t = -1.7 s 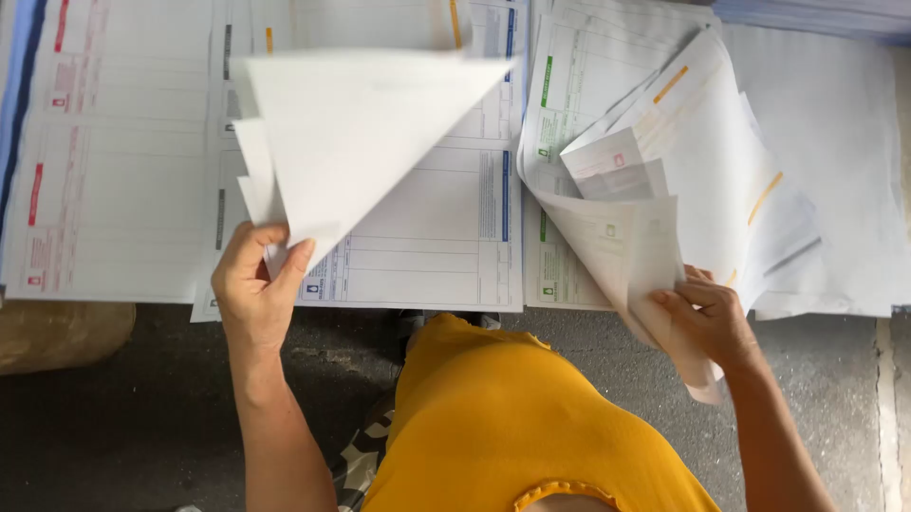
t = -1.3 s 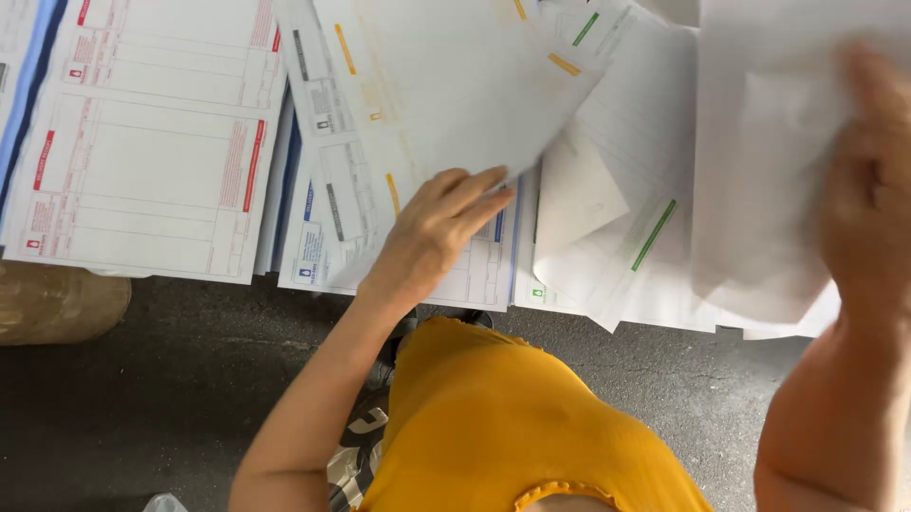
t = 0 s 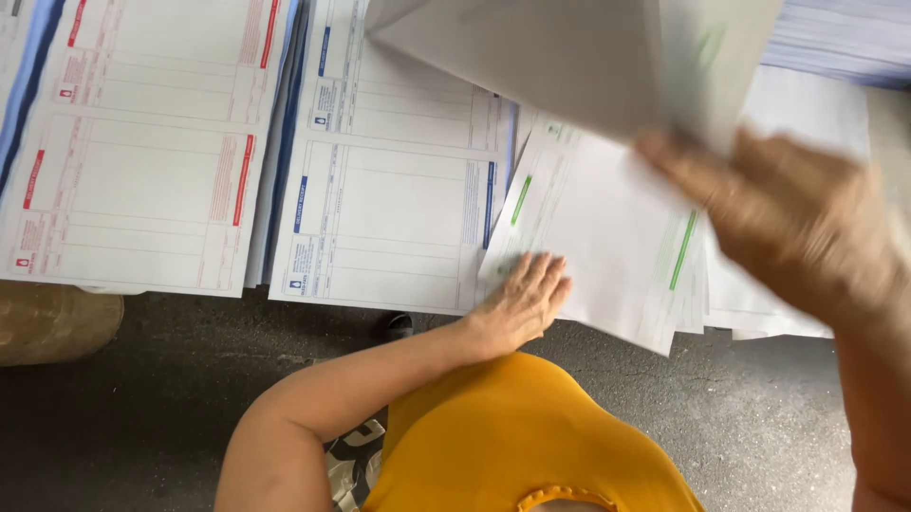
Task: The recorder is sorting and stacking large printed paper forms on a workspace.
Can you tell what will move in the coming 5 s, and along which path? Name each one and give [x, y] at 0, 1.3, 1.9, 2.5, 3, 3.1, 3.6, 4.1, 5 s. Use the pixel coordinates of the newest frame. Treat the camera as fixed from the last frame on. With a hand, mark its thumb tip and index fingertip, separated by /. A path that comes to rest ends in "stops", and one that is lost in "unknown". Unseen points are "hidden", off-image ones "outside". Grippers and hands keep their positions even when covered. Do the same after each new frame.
collated bundle of printed forms: [584, 64] [701, 87] [647, 152] [592, 122] [719, 197] [761, 216] [767, 221] stops
left hand: [552, 324]/[566, 271] [476, 6]/outside [443, 111]/[427, 48] [425, 123]/[371, 24] [396, 185]/[393, 164] [396, 202]/[394, 181] [399, 197]/[395, 177] [293, 200]/[299, 174] [195, 193]/[207, 178]
right hand: [682, 178]/[645, 147] outside [815, 223]/[863, 203] [745, 211]/[781, 180] [800, 295]/[810, 283] [799, 322]/[813, 309] [807, 304]/[888, 335] outside outside

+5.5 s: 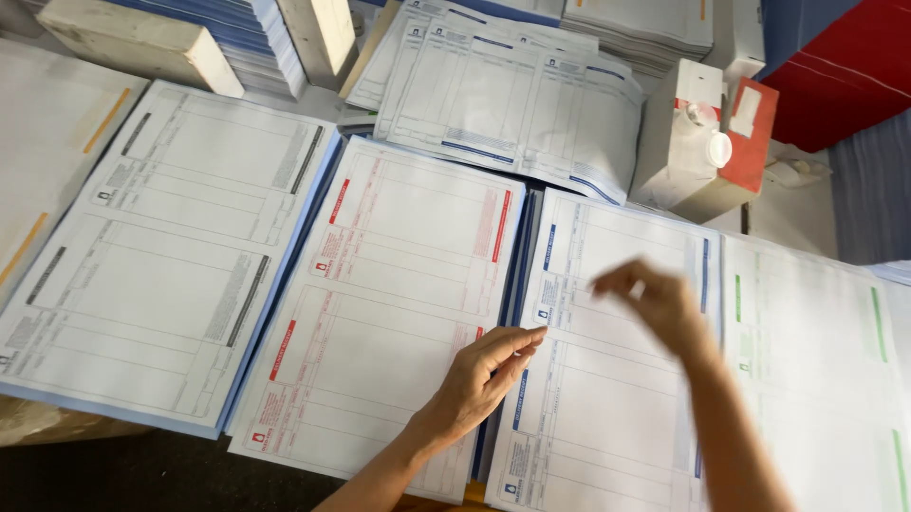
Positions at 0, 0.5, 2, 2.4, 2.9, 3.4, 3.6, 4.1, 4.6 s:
collated bundle of printed forms: [50, 149] [50, 149] outside outside outside [51, 265] [43, 272] [132, 271] [167, 285]
left hand: [528, 358]/[543, 332] [568, 487]/[558, 464] outside outside outside outside outside outside [16, 444]/[33, 422]
right hand: [607, 289]/[600, 284] [573, 465]/[583, 472] outside outside outside [77, 425]/[79, 398] [73, 438]/[76, 405] [132, 376]/[147, 379] [68, 427]/[43, 397]

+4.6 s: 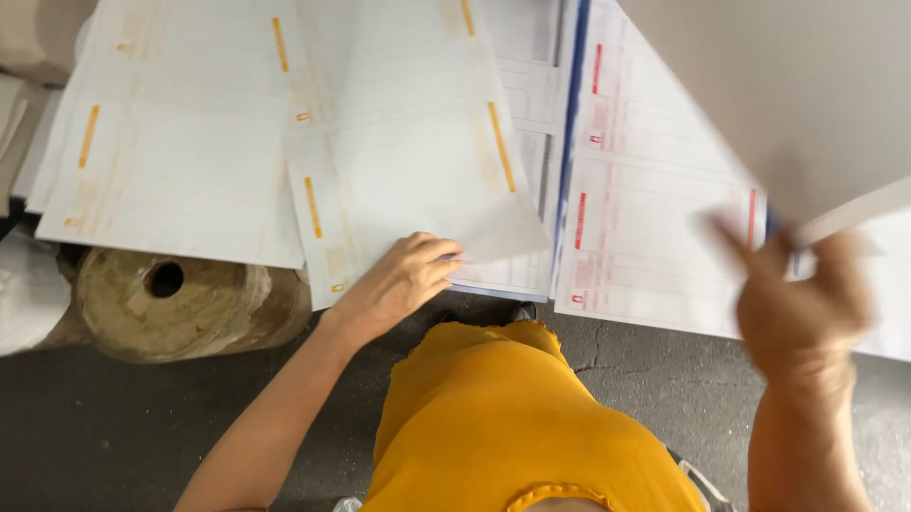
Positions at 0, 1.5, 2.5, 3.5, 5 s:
collated bundle of printed forms: [790, 100] outside outside outside outside
sheaf of yellow-marked forms: [406, 142] [749, 186] [813, 196] outside hidden
left hand: [448, 285]/[457, 267] [758, 339]/[786, 315] [763, 283]/[751, 278] outside outside
right hand: [834, 212]/[794, 186] outside outside outside outside

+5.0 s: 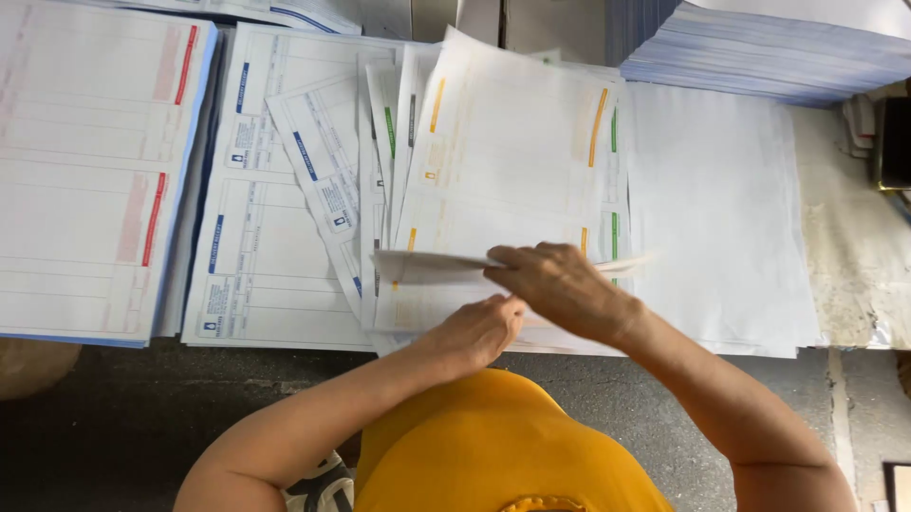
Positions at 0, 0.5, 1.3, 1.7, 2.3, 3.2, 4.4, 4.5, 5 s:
collated bundle of printed forms: [505, 192] [478, 202] [424, 70] [507, 182] [501, 148] [539, 186] [708, 230] [706, 217] [683, 208]
left hand: [517, 325]/[507, 328] [497, 294]/[489, 289] [211, 56]/outside [351, 62]/[346, 31] [355, 96]/[347, 71] [296, 122]/[283, 105] [390, 226]/[403, 214] [390, 228]/[404, 215] [248, 268]/[260, 250]
right hand: [514, 272]/[488, 266] [534, 194]/[513, 201] [532, 99]/[528, 59] [705, 211]/[763, 193] [676, 234]/[712, 220] [720, 253]/[771, 235] [733, 319]/[754, 315] [734, 310]/[767, 306] [567, 162]/[568, 146]

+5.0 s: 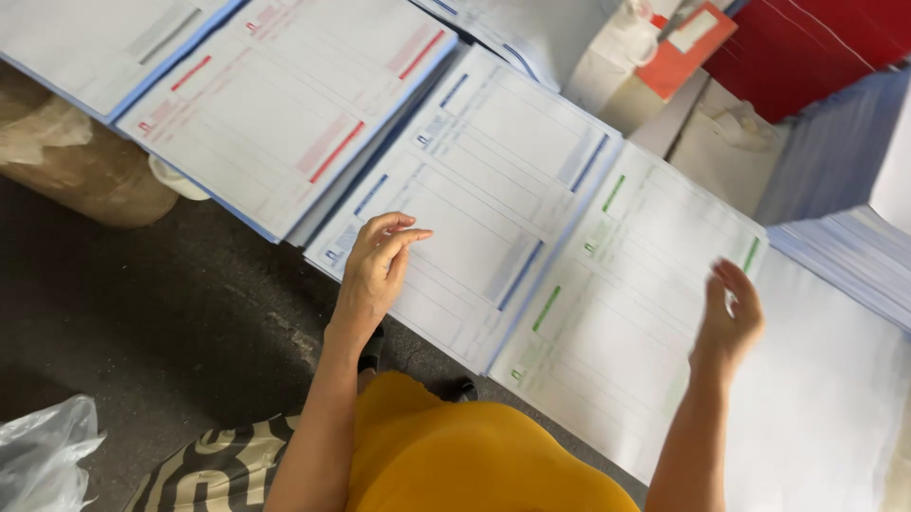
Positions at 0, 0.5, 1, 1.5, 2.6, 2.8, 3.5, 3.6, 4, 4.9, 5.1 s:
left hand: [406, 245]/[426, 235] [216, 194]/[234, 181] [193, 151]/[213, 141] [220, 144]/[240, 133] [270, 209]/[274, 191] [99, 153]/[106, 152] outside outside outside outside outside
right hand: [715, 282]/[723, 268] [631, 8]/[627, 5] [637, 42]/[641, 38] [649, 18]/[649, 20] [309, 211]/[297, 206] [200, 139]/[204, 129] outside outside outside outside outside

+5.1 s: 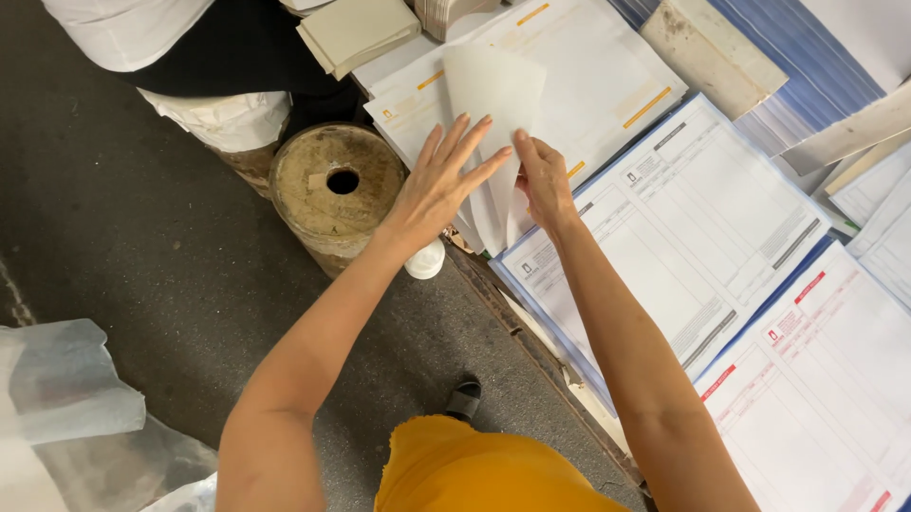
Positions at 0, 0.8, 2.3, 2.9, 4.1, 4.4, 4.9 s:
sheaf of yellow-marked forms: [534, 107] [675, 203] [819, 434] [805, 435] outside outside outside
sheaf of yellow-marked forms: hidden [482, 81] [611, 194] [714, 256] [807, 416] [904, 464] outside
left hand: [448, 173]/[506, 148] [431, 107]/[412, 59] [541, 305]/[535, 294] [622, 297]/[648, 284] outside/[707, 506] outside/[800, 505] outside
right hand: [528, 126]/[514, 156] [568, 333]/[592, 306] [677, 507]/[696, 494] outside outside outside outside

